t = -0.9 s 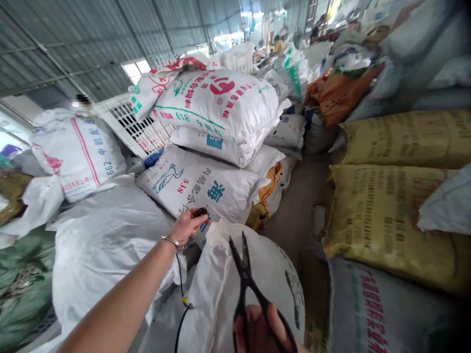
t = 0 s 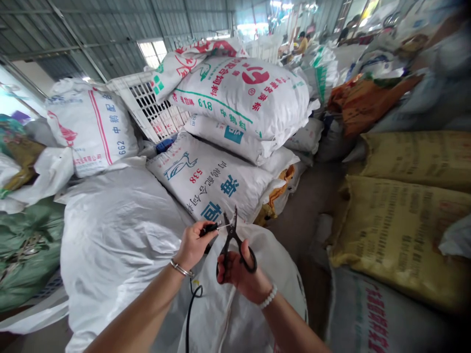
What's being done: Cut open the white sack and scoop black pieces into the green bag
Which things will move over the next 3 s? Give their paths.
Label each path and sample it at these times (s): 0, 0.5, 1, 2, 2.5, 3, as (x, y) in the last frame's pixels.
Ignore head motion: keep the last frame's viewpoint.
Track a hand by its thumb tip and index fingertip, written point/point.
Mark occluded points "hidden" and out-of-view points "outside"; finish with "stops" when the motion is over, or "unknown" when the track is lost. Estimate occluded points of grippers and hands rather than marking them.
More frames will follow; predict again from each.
black scissors: (233, 240) (231, 248) (197, 248) outside outside outside
black USB cable: (192, 282) (192, 288) (130, 329) outside outside outside
left hand: (217, 230)/(215, 225) (215, 234)/(212, 228) (157, 270)/(168, 253) outside outside outside
right hand: (248, 239)/(222, 261) (241, 250)/(224, 272) (176, 280)/(183, 264) outside outside outside

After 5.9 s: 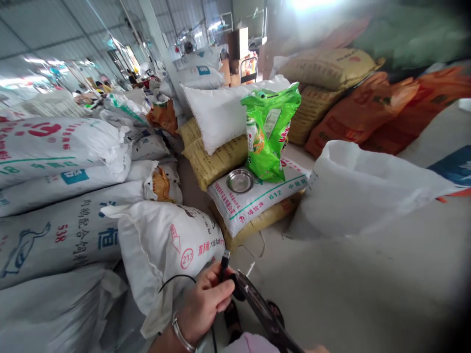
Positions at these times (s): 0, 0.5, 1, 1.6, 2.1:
black scissors: hidden (213, 282) (210, 282) (244, 252) (227, 265)
black USB cable: (188, 278) (160, 272) (163, 272) (163, 276) (157, 280)
left hand: (231, 275)/(231, 272) (197, 246)/(198, 252) (200, 244)/(203, 255) (202, 253)/(208, 254) (198, 267)/(205, 269)

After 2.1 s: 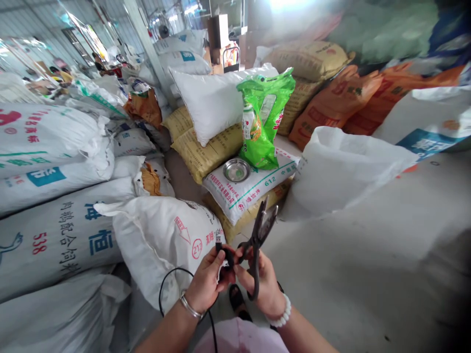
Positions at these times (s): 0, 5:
black scissors: (257, 243) (169, 187)
black USB cable: (184, 270) (94, 213)
white sack with red 212 print: (158, 243) (153, 226)
left hand: (226, 250)/(231, 252) (106, 203)/(108, 209)
right hand: (235, 269)/(240, 259) (165, 195)/(170, 194)

